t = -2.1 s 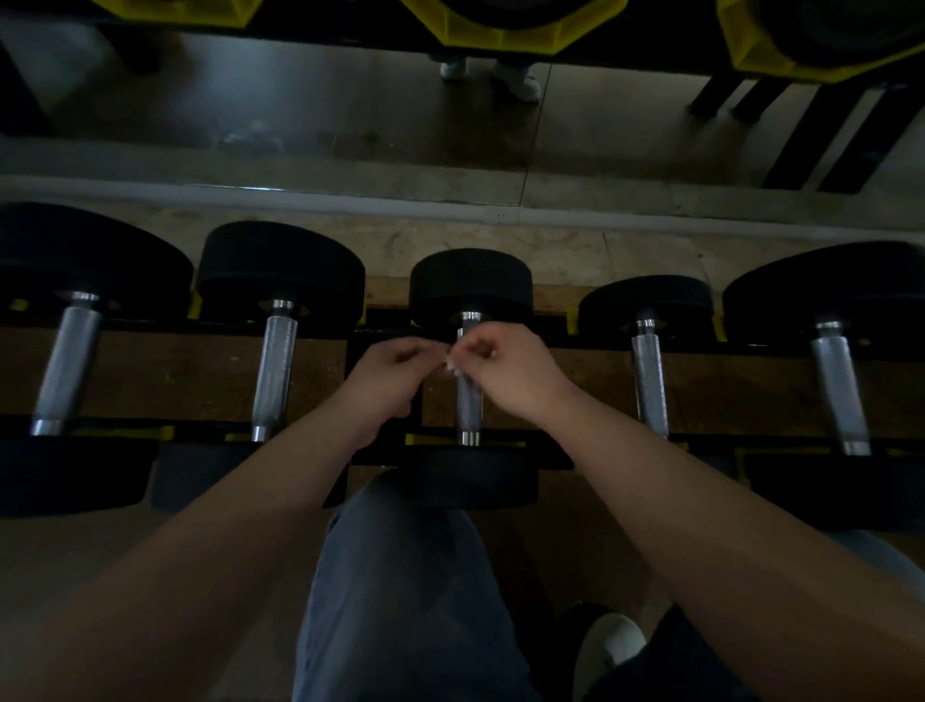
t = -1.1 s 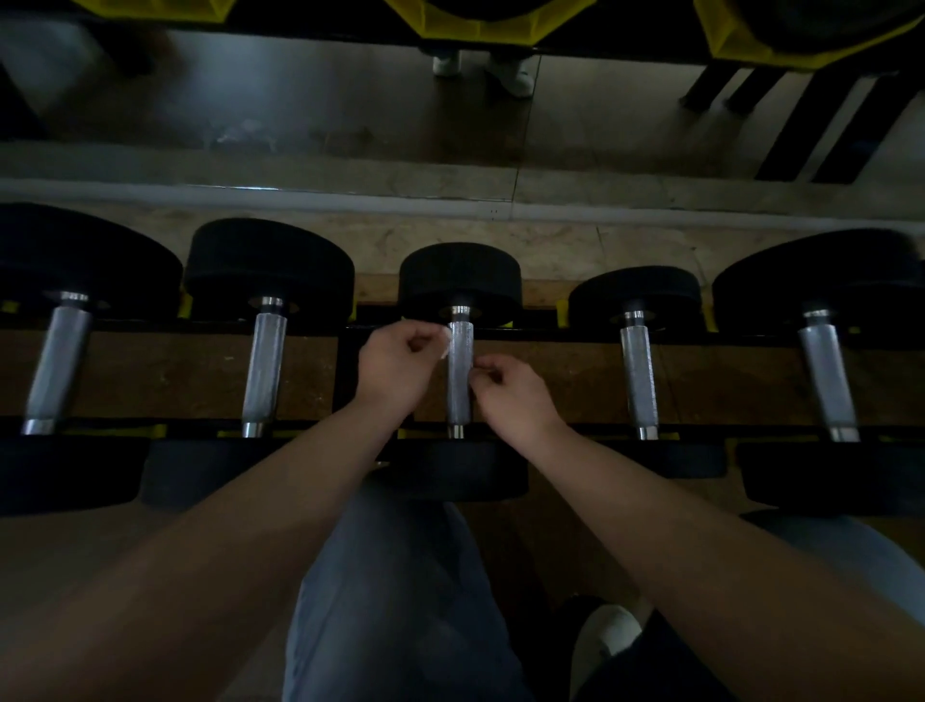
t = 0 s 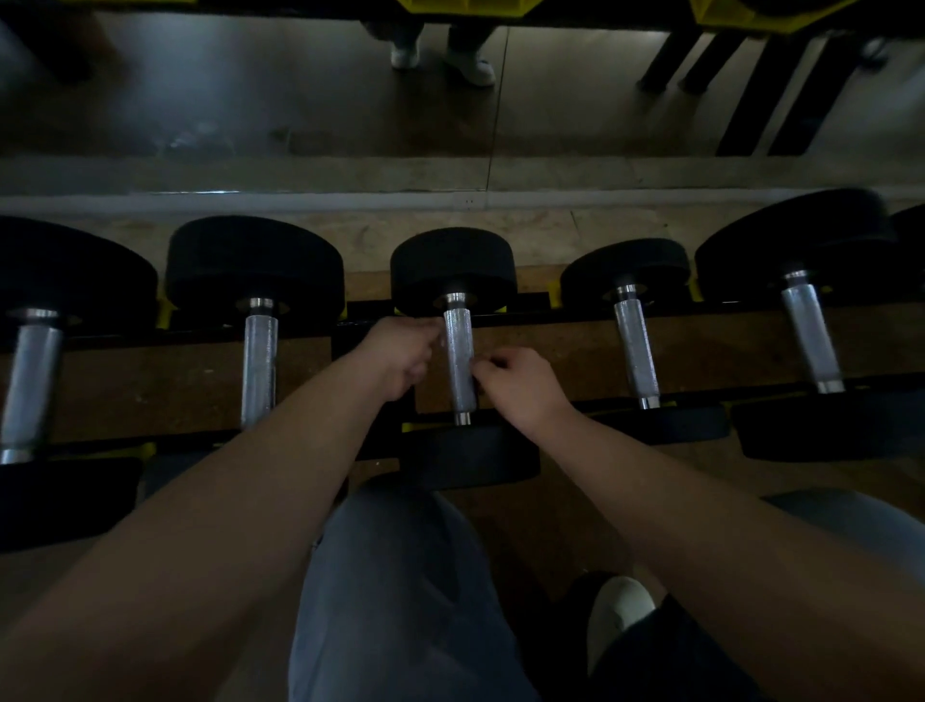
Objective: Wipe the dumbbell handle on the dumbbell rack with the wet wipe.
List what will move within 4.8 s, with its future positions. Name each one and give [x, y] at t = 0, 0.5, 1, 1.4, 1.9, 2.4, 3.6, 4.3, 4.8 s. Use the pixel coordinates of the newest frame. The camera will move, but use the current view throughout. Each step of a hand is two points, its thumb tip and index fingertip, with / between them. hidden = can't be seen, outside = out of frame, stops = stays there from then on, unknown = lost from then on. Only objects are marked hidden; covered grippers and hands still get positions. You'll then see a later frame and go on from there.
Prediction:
small white wet wipe: [441, 340] hidden hidden hidden hidden hidden [414, 331] [241, 417] [231, 399]
left hand: [444, 325]/[453, 330] [442, 354]/[451, 350] [451, 391]/[454, 387] [438, 367]/[449, 353] [430, 377]/[437, 355] [430, 373]/[438, 354] [356, 355]/[386, 331] [223, 382]/[247, 365] [211, 373]/[240, 358]
right hand: [475, 356]/[468, 369] [480, 357]/[473, 353] [479, 384]/[453, 372] [480, 371]/[468, 368] [478, 364]/[465, 351] [477, 332]/[469, 324] [416, 320]/[412, 319] [239, 403]/[239, 406] [230, 398]/[227, 398]

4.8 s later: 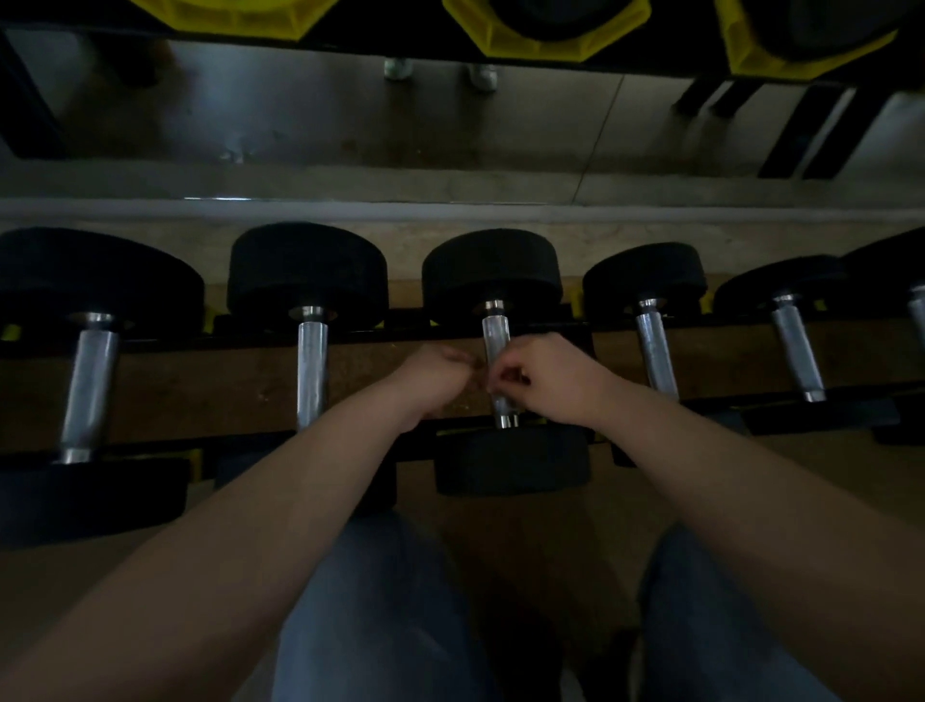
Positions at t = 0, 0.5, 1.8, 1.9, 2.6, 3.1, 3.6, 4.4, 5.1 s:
small white wet wipe: [493, 388] [491, 339] [511, 324] [517, 352] [513, 347] [512, 329] [513, 329] [481, 345] [475, 352]
left hand: [478, 365]/[485, 353] [496, 338]/[498, 325] [488, 365]/[499, 346] [488, 367]/[498, 348] [491, 363]/[499, 348] [490, 363]/[496, 346] [512, 338]/[512, 321] [479, 351]/[486, 345] [481, 353]/[489, 345]
right hand: [494, 388]/[487, 387] [525, 323]/[508, 336] [516, 313]/[510, 320] [515, 348]/[513, 361] [510, 351]/[502, 346] [511, 337]/[498, 325] [513, 328]/[511, 326] [541, 341]/[512, 330] [541, 355]/[513, 352]

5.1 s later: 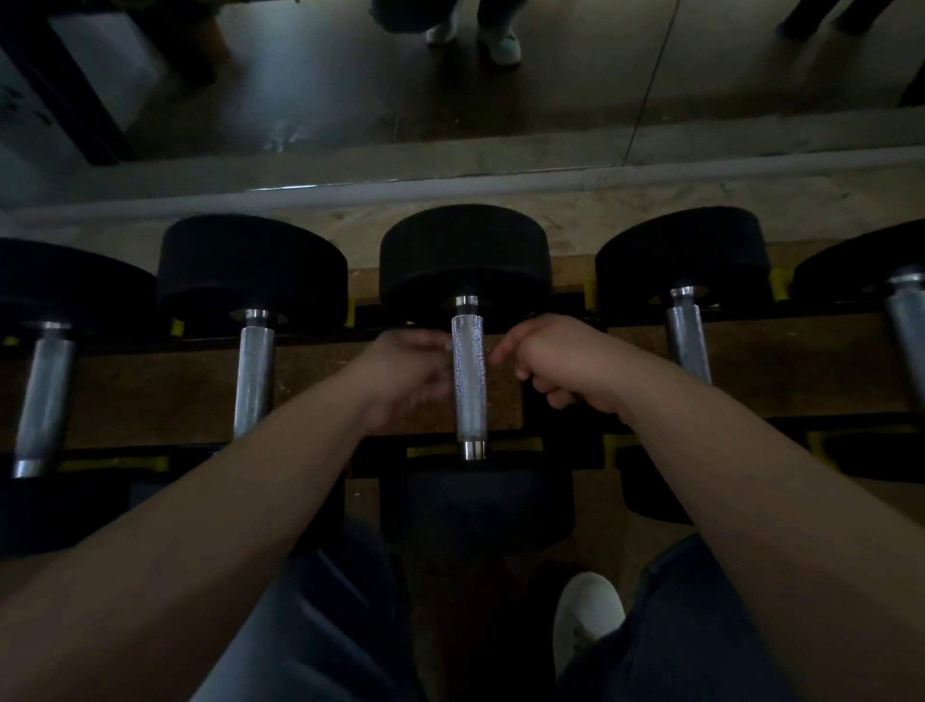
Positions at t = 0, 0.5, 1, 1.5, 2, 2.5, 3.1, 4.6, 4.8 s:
small white wet wipe: [448, 359] [447, 338] [446, 336] [444, 333] [490, 340] [492, 393] [493, 325] [469, 447] [462, 327]
left hand: [453, 360]/[467, 350] [451, 341]/[465, 335] [458, 430]/[472, 425] [440, 335]/[441, 319] [443, 350]/[454, 343] [438, 364]/[451, 351] [438, 365]/[455, 355] [446, 359]/[466, 356] [454, 359]/[472, 366]
right hand: [524, 364]/[485, 362] [510, 351]/[509, 367] [507, 359]/[512, 385] [502, 322]/[476, 319] [488, 337]/[477, 336] [494, 412]/[476, 401] [488, 347]/[473, 336] [472, 440]/[464, 428] [462, 329]/[461, 322]

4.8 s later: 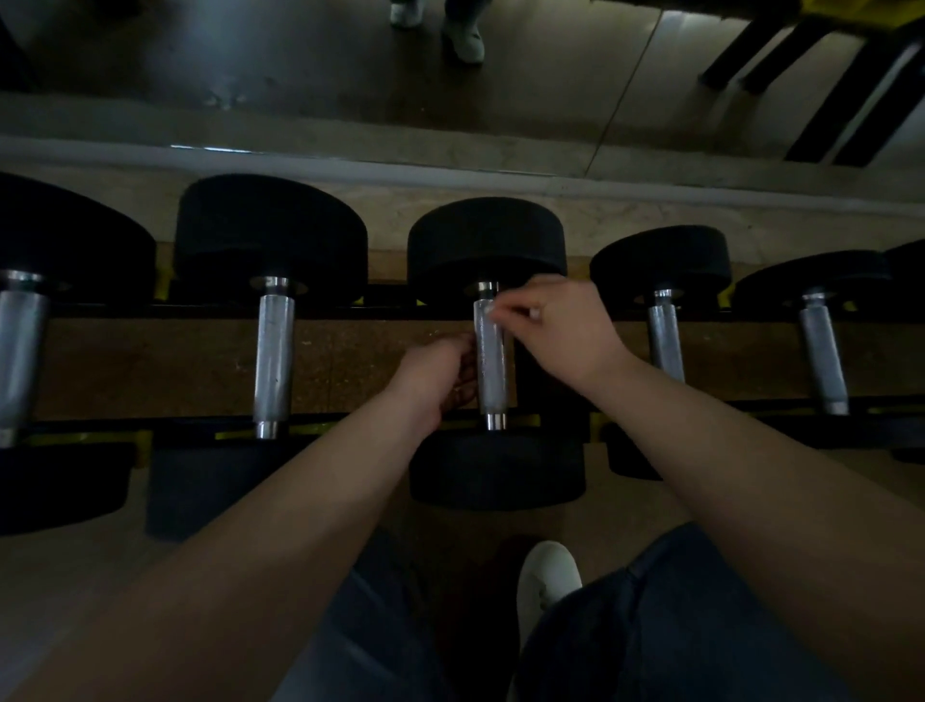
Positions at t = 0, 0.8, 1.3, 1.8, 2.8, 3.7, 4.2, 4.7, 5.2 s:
small white wet wipe: [490, 310] [510, 381] [422, 308] [269, 308] [267, 413] [301, 402] [295, 401] [301, 407] [301, 391]
left hand: [472, 340]/[489, 347] [467, 347]/[485, 342] [399, 365]/[429, 336] [268, 357]/[269, 364] [215, 379]/[251, 353] [225, 375]/[252, 345] [233, 371]/[252, 347] stops
right hand: [491, 311]/[487, 305] [512, 371]/[506, 374] [423, 302]/[414, 298] [269, 309]/[262, 307] [273, 415]/[258, 419] [308, 404]/[297, 401] [283, 395]/[290, 389] [305, 413]/[294, 410] [303, 366]/[284, 354]

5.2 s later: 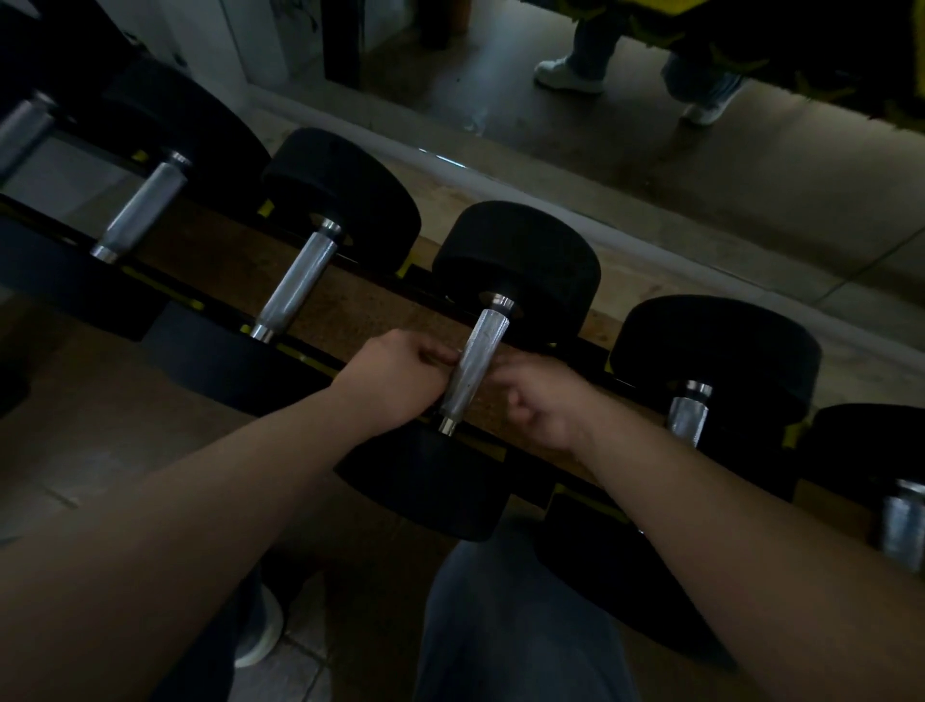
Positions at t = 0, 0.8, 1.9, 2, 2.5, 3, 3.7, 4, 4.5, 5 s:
small white wet wipe: [478, 402] [488, 379] [477, 342] [477, 342] [468, 349] [438, 333] [454, 355] [442, 400] [445, 420] [440, 393]
left hand: [442, 364]/[463, 350] [447, 360]/[463, 347] [447, 350]/[453, 337] [449, 349]/[457, 331] [466, 348]/[476, 338] [442, 332]/[447, 321] [452, 356]/[464, 353] [442, 401]/[443, 394] [447, 413]/[449, 412] [434, 397]/[445, 390]
right hand: [485, 380]/[473, 362] [483, 384]/[485, 373] [480, 338]/[470, 332] [477, 338]/[469, 331] [468, 349]/[459, 340] [464, 357]/[457, 309] [470, 352]/[475, 322] [482, 363]/[486, 362] [501, 380]/[502, 370] [489, 376]/[481, 372]

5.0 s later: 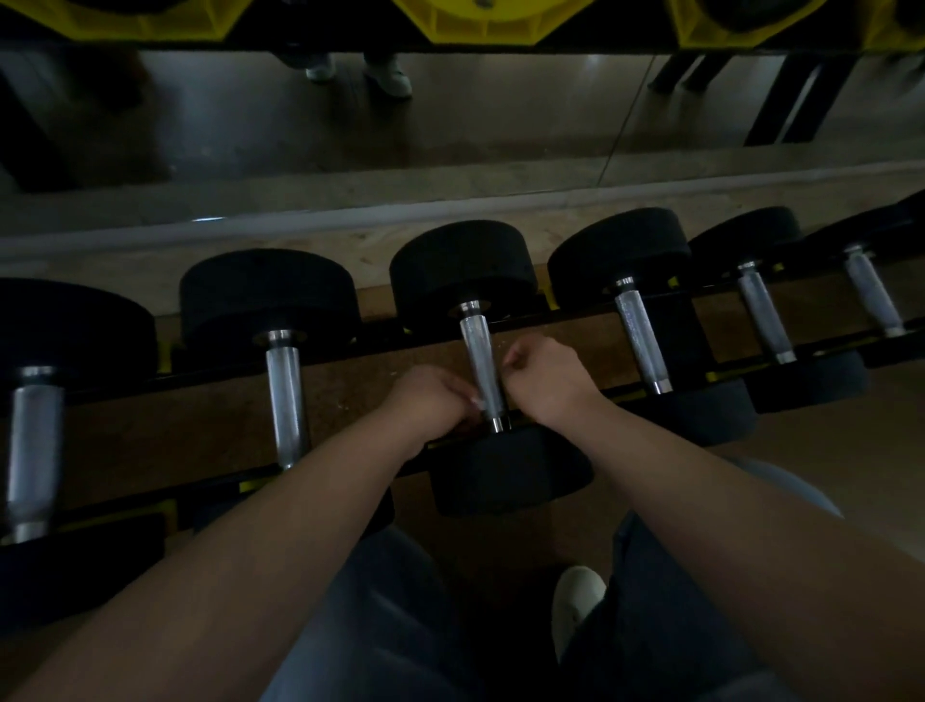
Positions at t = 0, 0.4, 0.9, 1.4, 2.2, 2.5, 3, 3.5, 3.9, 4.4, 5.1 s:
small white wet wipe: [478, 404] hidden hidden hidden [485, 394] [501, 415] [503, 398] [501, 358] [495, 335] [510, 401] [498, 361]
left hand: [477, 410]/[479, 399] [472, 419]/[473, 415] [468, 402]/[483, 393] [471, 378]/[486, 369] [490, 393]/[485, 395] [489, 420]/[493, 418] [498, 395]/[505, 391] [497, 371]/[502, 363] [469, 362]/[472, 343] [467, 365]/[474, 344] [473, 371]/[471, 345]
right hand: [509, 365]/[501, 367] [511, 356]/[505, 360] [514, 356]/[507, 361] [512, 357]/[506, 362] [508, 360]/[505, 366] [506, 361]/[504, 363] [513, 351]/[510, 349] [507, 351]/[487, 343] [505, 335]/[488, 342] [516, 407]/[520, 414] [494, 358]/[491, 365]

